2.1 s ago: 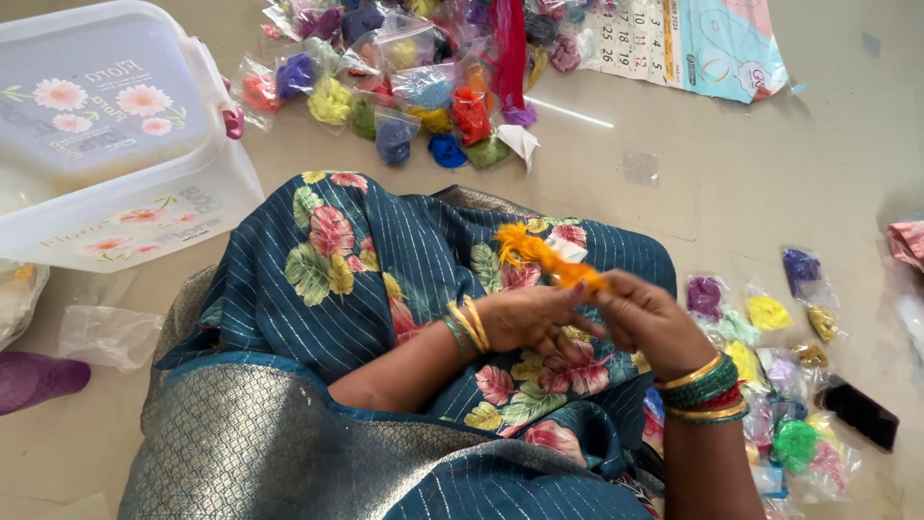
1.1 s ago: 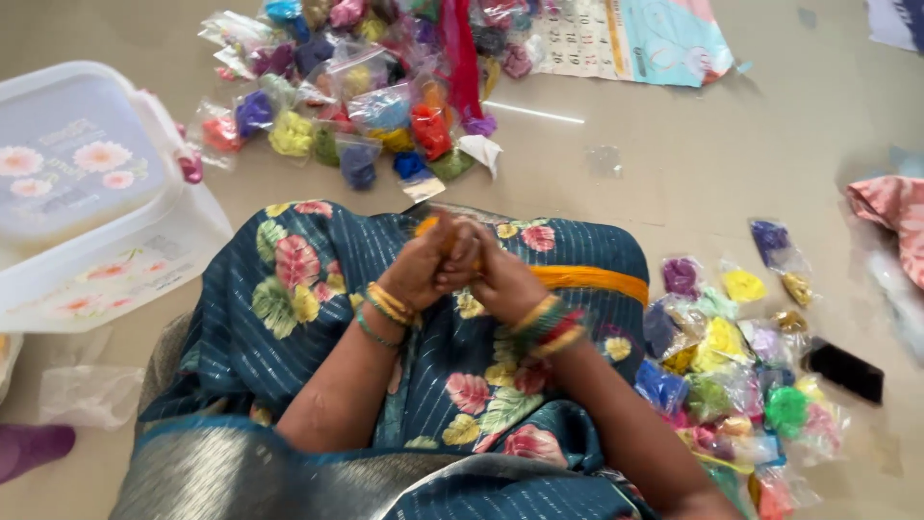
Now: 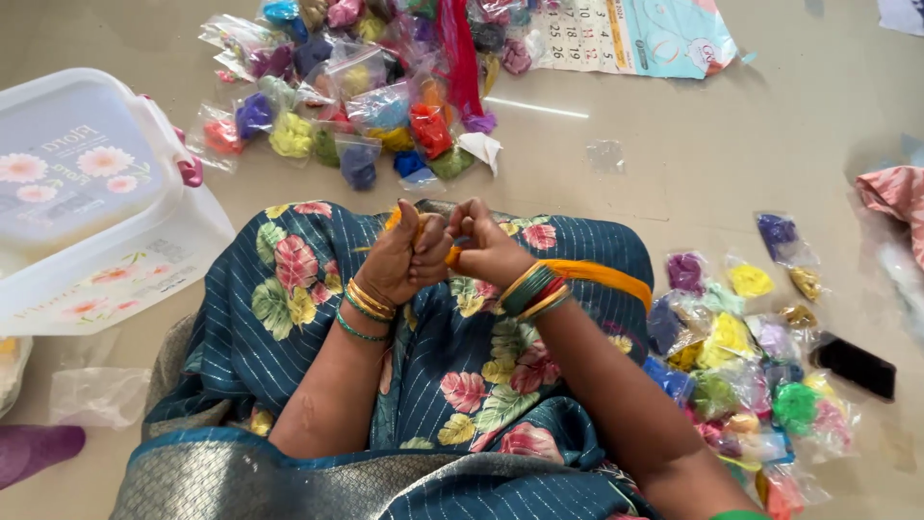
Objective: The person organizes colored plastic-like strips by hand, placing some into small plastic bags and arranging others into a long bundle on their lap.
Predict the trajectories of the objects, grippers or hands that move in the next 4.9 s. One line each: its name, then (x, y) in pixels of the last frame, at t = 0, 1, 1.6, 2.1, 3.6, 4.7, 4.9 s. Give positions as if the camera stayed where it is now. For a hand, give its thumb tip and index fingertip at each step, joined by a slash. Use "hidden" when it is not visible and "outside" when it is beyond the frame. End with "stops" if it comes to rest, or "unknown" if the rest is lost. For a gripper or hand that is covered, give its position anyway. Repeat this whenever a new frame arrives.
orange thread bundle: (560, 269) (537, 290) (525, 285) (552, 293) (550, 273) (531, 258) (544, 286)
left hand: (400, 199)/(416, 248) (397, 203)/(413, 250) (390, 193)/(408, 236) (391, 197)/(412, 239) (374, 187)/(396, 229) (378, 189)/(398, 231) (382, 192)/(400, 235)
right hand: (455, 260)/(452, 225) (443, 276)/(433, 226) (711, 372)/(725, 348) (469, 268)/(447, 237) (721, 329)/(699, 325) (658, 277)/(635, 264) (708, 355)/(695, 345)

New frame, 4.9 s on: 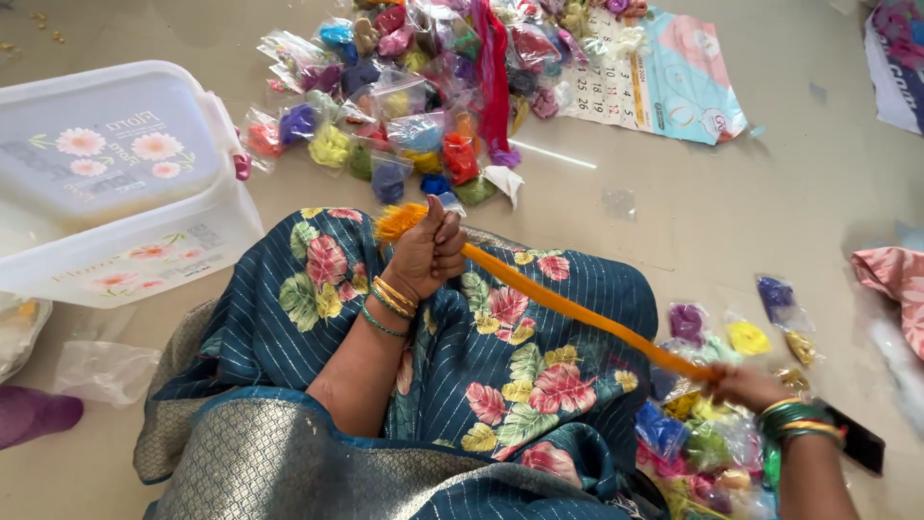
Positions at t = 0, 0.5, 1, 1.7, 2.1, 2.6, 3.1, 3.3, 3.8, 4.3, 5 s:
orange thread bundle: (563, 306) (503, 274) (574, 295) (496, 268) (533, 300) (546, 295) (577, 300) (549, 271) (550, 299) (547, 270) (492, 306)
left hand: (427, 196)/(438, 239) (438, 201)/(445, 244) (424, 189)/(437, 230) (454, 207)/(466, 241) (550, 324)/(568, 301) (472, 235)/(471, 257) (476, 245)/(476, 269) (464, 229)/(461, 254) (470, 242)/(467, 261) (465, 238)/(460, 260) (519, 287)/(508, 299)
right hand: (711, 394)/(698, 382) (502, 261)/(497, 229) (711, 355)/(693, 355) (481, 286)/(496, 305) (611, 191)/(597, 210) (706, 347)/(691, 343) (511, 278)/(518, 216) (594, 300)/(576, 290) (688, 324)/(692, 296) (599, 301)/(589, 288) (505, 309)/(496, 260)

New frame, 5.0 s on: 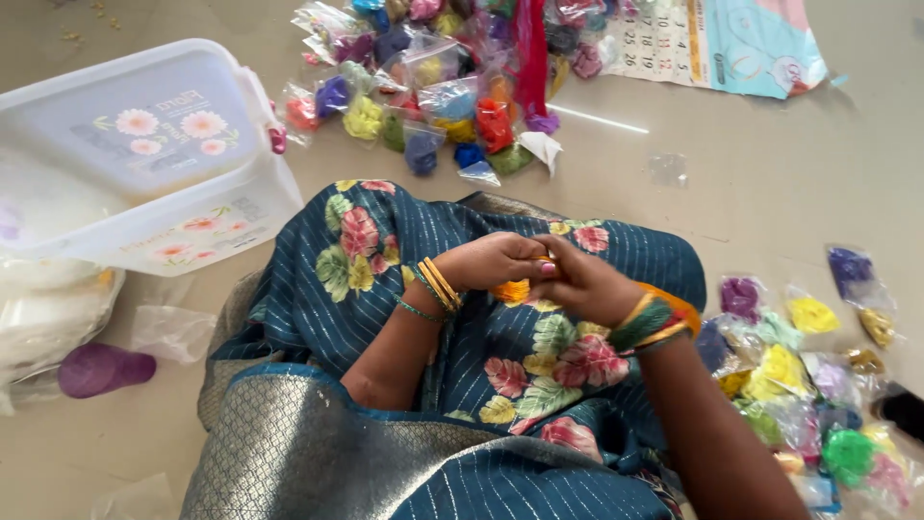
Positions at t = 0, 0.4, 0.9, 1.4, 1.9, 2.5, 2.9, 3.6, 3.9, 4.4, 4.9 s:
orange thread bundle: (520, 289) (618, 266) (610, 277) (644, 302) (670, 299) (651, 289) (583, 262) (572, 293) (570, 302) (570, 294) (568, 291)
left hand: (549, 270)/(538, 282) (538, 258)/(542, 264) (541, 252)/(544, 264) (529, 233)/(529, 251) (566, 246)/(569, 261) (564, 244)/(565, 243) (561, 245)/(555, 222) (559, 255)/(562, 231) (558, 263)/(565, 236) (576, 271)/(567, 239) (561, 265)/(564, 265)
right hand: (532, 293)/(525, 242) (646, 276)/(646, 284) (642, 294)/(646, 266) (550, 285)/(550, 280) (552, 271)/(557, 260) (585, 237)/(574, 234) (589, 240)/(576, 240) (565, 272)/(567, 266) (559, 278)/(561, 268) (579, 261)/(586, 258) (580, 268)/(578, 257)

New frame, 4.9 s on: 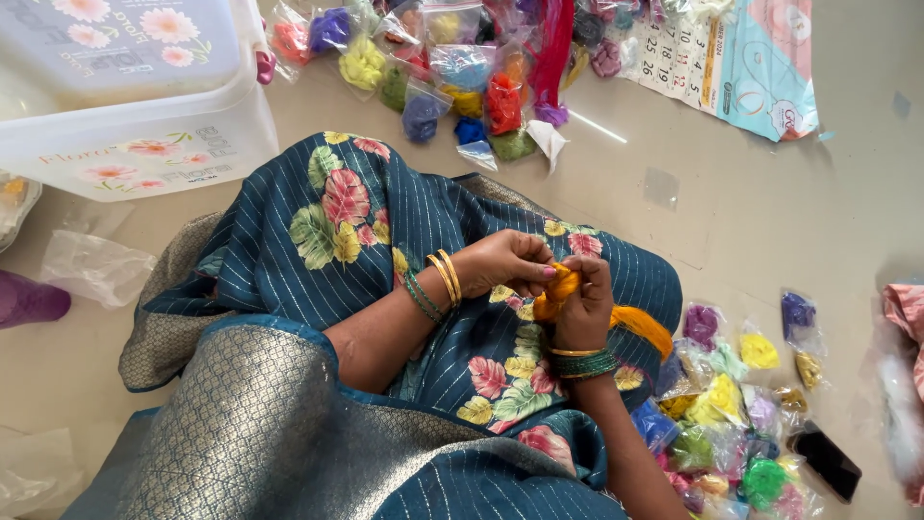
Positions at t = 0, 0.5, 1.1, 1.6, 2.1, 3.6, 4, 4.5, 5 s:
orange thread bundle: (554, 298) (569, 275) (568, 241) (647, 301) (572, 295) (414, 309) (415, 297) (407, 285) (415, 293)
left hand: (553, 270)/(554, 271) (527, 222)/(528, 226) (415, 128)/(417, 126) (705, 263)/(695, 257) (475, 162)/(481, 164) (595, 343)/(585, 355) (567, 282)/(579, 292) (560, 296)/(566, 311) (551, 274)/(555, 286)
right hand: (571, 276)/(573, 266) (567, 288)/(561, 294) (697, 347)/(683, 326) (627, 283)/(663, 198) (700, 392)/(690, 371) (670, 347)/(666, 327) (567, 344)/(574, 339) (559, 276)/(558, 271) (575, 286)/(556, 284)

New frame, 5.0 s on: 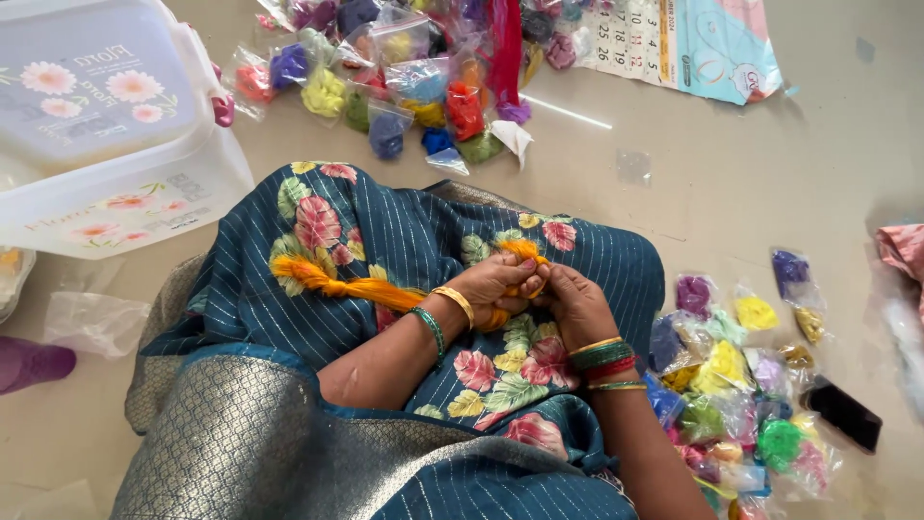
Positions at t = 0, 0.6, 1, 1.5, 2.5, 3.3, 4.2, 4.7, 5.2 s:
orange thread bundle: (401, 298) (403, 297) (405, 298) (407, 294) (408, 293) (425, 286) (637, 296) (631, 319) (630, 262)
left hand: (533, 260)/(539, 271) (536, 270)/(545, 277) (531, 263)/(537, 266) (512, 284)/(493, 231) (527, 269)/(528, 283) (537, 282)/(534, 275) (495, 227)/(507, 212) (612, 250)/(623, 235) (561, 155)/(577, 139)
right hand: (556, 268)/(538, 269) (548, 284)/(551, 276) (544, 283)/(550, 277) (521, 296)/(505, 266) (539, 284)/(536, 272) (603, 290)/(595, 283) (786, 379)/(779, 374) (696, 367)/(697, 323) (702, 375)/(685, 369)

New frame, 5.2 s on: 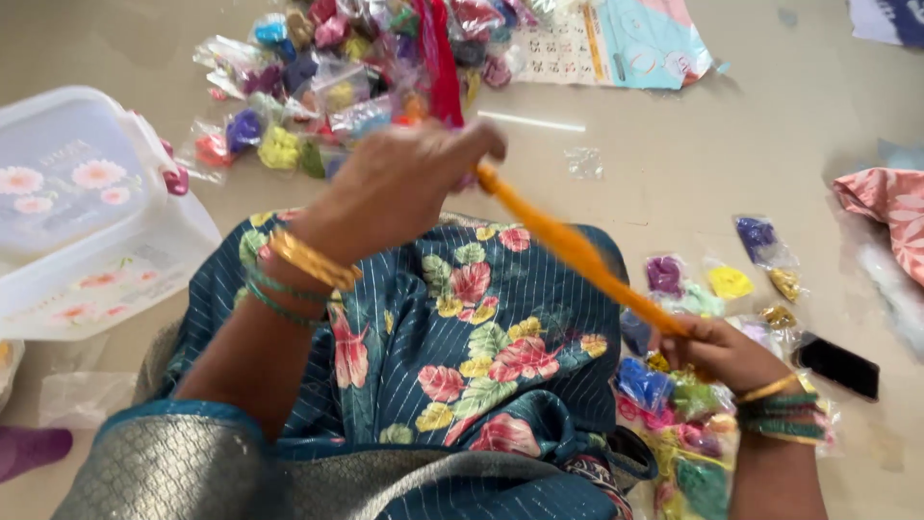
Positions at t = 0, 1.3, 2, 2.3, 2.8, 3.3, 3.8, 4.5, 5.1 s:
orange thread bundle: (577, 253) (556, 273) (519, 287) (518, 305) (513, 301) (524, 303) (517, 298) (532, 295) (564, 297)
left hand: (479, 165)/(490, 148) (513, 290)/(505, 310) (534, 339)/(542, 328) (528, 343)/(531, 344) (522, 306)/(516, 272) (519, 289)/(527, 302) (511, 272)/(525, 273) (518, 310)/(516, 283) (488, 290)/(481, 284)
right hand: (676, 350)/(659, 347) (612, 289)/(611, 278) (527, 277)/(509, 263) (534, 286)/(513, 275) (533, 308)/(524, 302) (548, 295)/(546, 287) (551, 281)/(549, 285) (558, 281)/(554, 272) (648, 314)/(639, 304)

